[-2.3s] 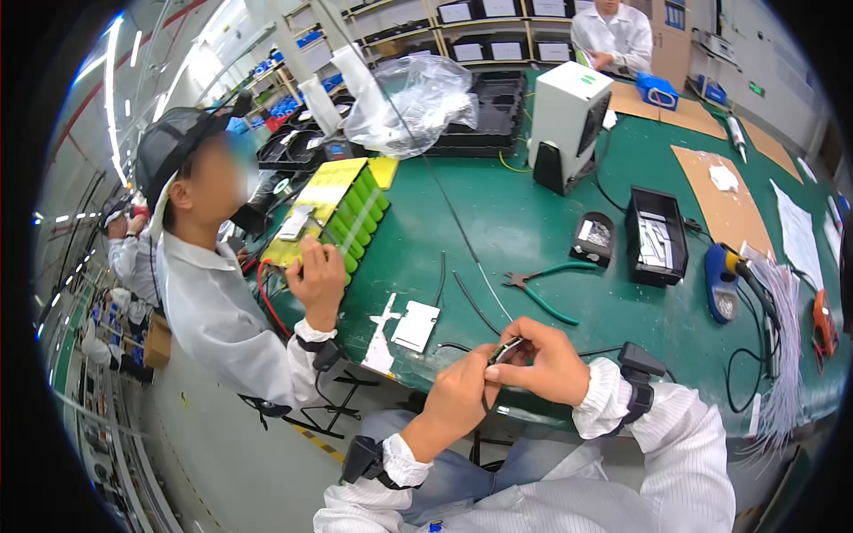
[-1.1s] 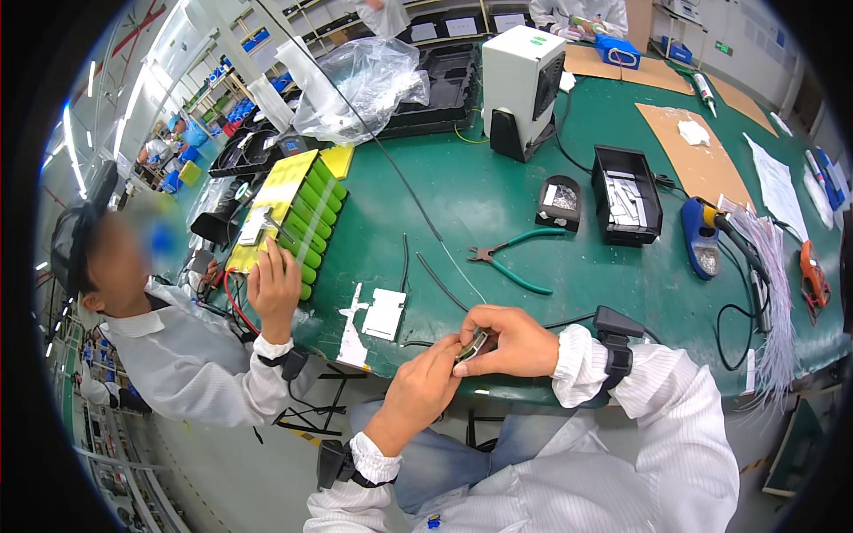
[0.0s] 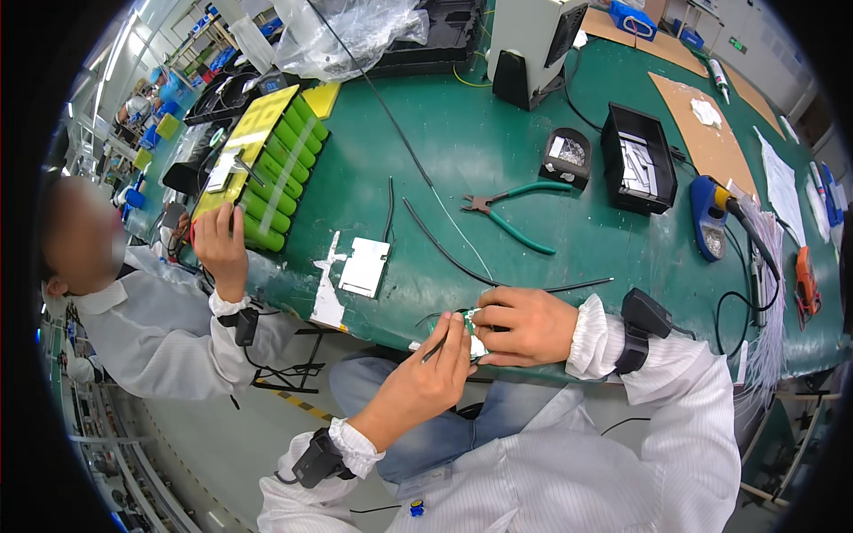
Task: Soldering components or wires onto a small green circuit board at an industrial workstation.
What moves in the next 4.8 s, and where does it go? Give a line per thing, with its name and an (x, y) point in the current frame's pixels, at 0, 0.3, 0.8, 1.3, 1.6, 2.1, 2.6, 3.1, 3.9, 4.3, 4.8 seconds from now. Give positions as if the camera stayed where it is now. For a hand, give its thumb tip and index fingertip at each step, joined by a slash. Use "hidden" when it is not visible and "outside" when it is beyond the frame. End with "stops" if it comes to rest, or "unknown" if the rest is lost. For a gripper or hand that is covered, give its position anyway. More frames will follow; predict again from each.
small green circuit board with black wires: (468, 336) (469, 338) (472, 338) (474, 339) (475, 328) (478, 315) (480, 316) (471, 313) (481, 316) (481, 316) (486, 309)
green-handled cutting pliers: (507, 209) (507, 209) (507, 209) (507, 209) (507, 209) (507, 209) (507, 209) (507, 209) (507, 209) (507, 209) (532, 197)
left hand: (468, 364)/(457, 332) (467, 366)/(460, 331) (469, 366)/(461, 335) (474, 371)/(462, 339) (477, 363)/(464, 330) (485, 351)/(474, 315) (483, 352)/(473, 317) (497, 372)/(475, 330) (466, 342)/(476, 322) (469, 341)/(477, 321) (470, 334)/(480, 314)
right hand: (488, 358)/(489, 337) (487, 362)/(488, 336) (492, 360)/(490, 337) (494, 367)/(488, 345) (495, 358)/(486, 335) (502, 343)/(491, 313) (497, 343)/(482, 305) (493, 344)/(481, 308) (495, 353)/(483, 310) (503, 334)/(489, 284) (560, 231)/(548, 183)

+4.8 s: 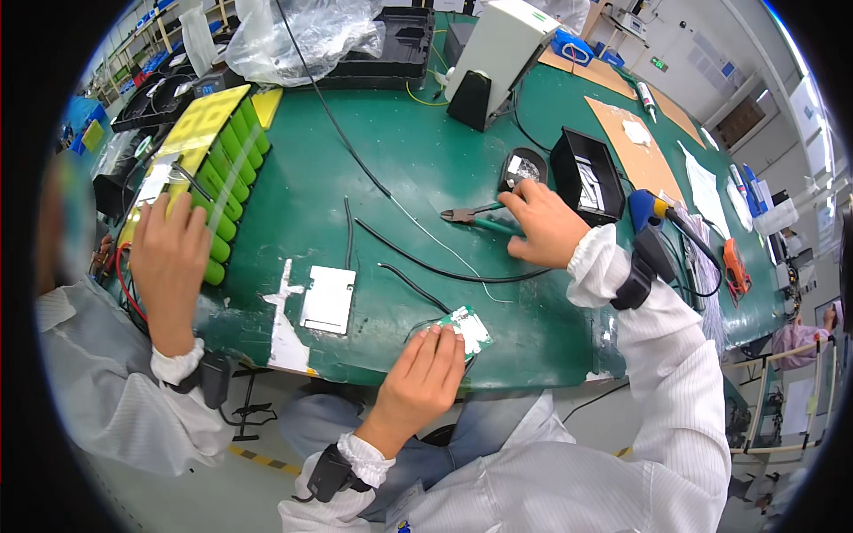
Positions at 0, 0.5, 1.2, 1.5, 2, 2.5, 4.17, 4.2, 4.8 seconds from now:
green-handled cutting pliers: (490, 219) (535, 361) (524, 375) (524, 374) (525, 376) (526, 375) (526, 370) (526, 371) (581, 293)
right hand: (517, 249)/(503, 204) (548, 378)/(538, 334) (536, 402)/(538, 354) (537, 401)/(540, 352) (537, 403)/(541, 354) (538, 404)/(543, 355) (544, 376)/(547, 367) (543, 376)/(547, 366) (570, 313)/(581, 292)

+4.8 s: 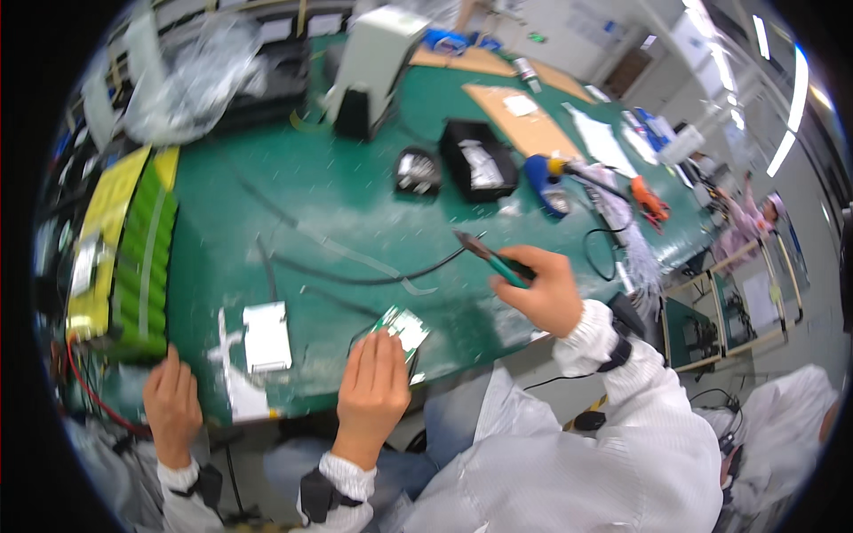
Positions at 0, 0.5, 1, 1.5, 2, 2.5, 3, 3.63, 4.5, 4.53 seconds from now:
small green circuit board with black wires: (396, 334) (392, 336) (401, 334) (400, 340) (399, 345) (402, 347) (402, 349) (403, 350) (393, 343) (392, 345)
green-handled cutting pliers: (497, 261) (501, 159) (463, 228) (443, 294) (413, 277) (392, 270) (377, 273) (378, 275) (450, 172) (458, 171)
left hand: (385, 373)/(390, 338) (383, 372)/(388, 340) (395, 363)/(396, 340) (397, 363)/(396, 344) (393, 375)/(395, 348) (396, 377)/(393, 354) (394, 372)/(397, 354) (394, 376)/(397, 356) (388, 374)/(387, 350) (389, 373)/(388, 350)
right hand: (493, 283)/(498, 261) (486, 173)/(467, 174) (468, 263)/(447, 249) (470, 285)/(432, 266) (427, 259)/(400, 260) (393, 255)/(378, 257) (371, 257)/(358, 264) (372, 263)/(364, 260) (437, 192)/(428, 175) (444, 188)/(435, 178)

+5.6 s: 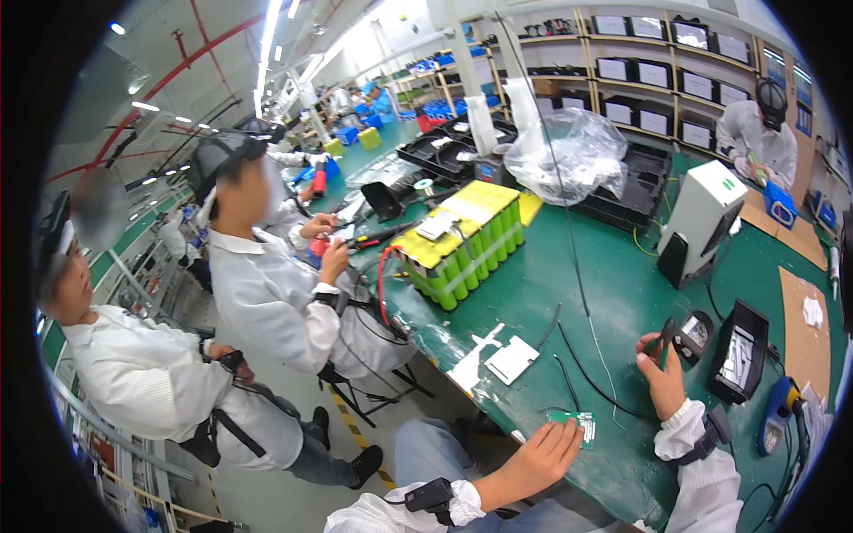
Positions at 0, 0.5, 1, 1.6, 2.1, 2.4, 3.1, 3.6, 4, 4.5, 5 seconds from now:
green-handled cutting pliers: (661, 346) (662, 346) (626, 383) (609, 371) (594, 365) (593, 369) (592, 369) (594, 370) (597, 374) (601, 376) (605, 379)
left hand: (564, 452)/(578, 427) (575, 447)/(584, 418) (563, 456)/(570, 432) (564, 455)/(576, 437) stops
right hand: (640, 359)/(643, 341) (648, 340)/(646, 330) (630, 390)/(626, 361) (616, 367)/(610, 360) (600, 364)/(593, 362) (596, 368)/(590, 366) (594, 371)/(588, 367) (596, 374)/(588, 368) (601, 377)/(600, 370) (612, 379)/(615, 370) (624, 378)/(618, 370)

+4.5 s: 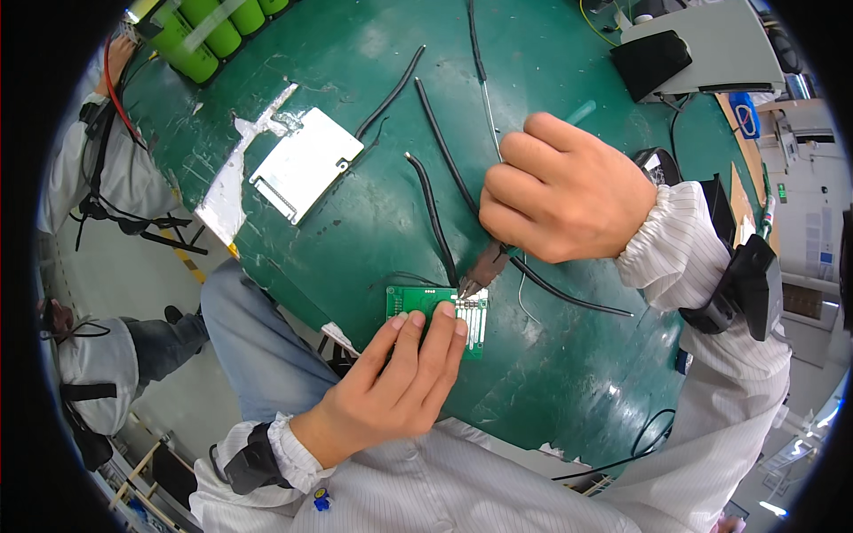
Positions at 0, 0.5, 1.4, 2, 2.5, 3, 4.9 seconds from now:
small green circuit board with black wires: (437, 316) (439, 310) (434, 285) (436, 258) (437, 257) (441, 274) (434, 274)
green-handled cutting pliers: (514, 227) (515, 227) (732, 235) (566, 90) (584, 173) stops
left hand: (433, 348)/(450, 327) (431, 341)/(448, 320) (424, 327)/(442, 295) (399, 307)/(438, 268) (413, 302)/(441, 261) (425, 310)/(451, 271) (421, 311)/(446, 272)
right hand: (517, 213)/(529, 203) (537, 214)/(532, 200) (727, 228)/(713, 218) (553, 108)/(583, 95) (682, 140)/(662, 133) unknown

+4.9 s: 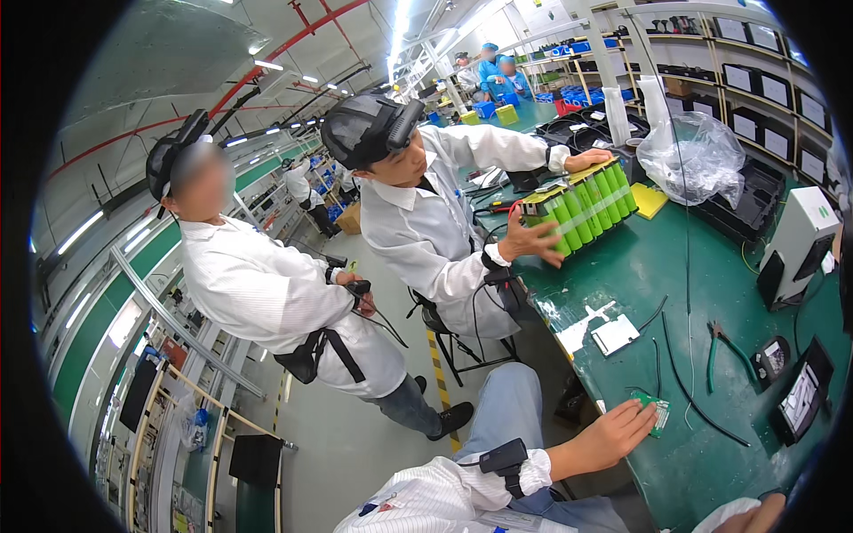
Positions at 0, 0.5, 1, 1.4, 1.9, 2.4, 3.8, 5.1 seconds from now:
long black wire: (685, 396) (685, 396) (685, 396) (685, 396) (685, 396) (685, 396) (679, 399) (727, 420)
left hand: (633, 436)/(655, 411) (624, 438)/(656, 415) (618, 441)/(653, 415) (622, 449)/(659, 424) (630, 442)/(652, 423) (632, 437)/(647, 425) (732, 439)/(736, 428) (724, 521)/(748, 506)

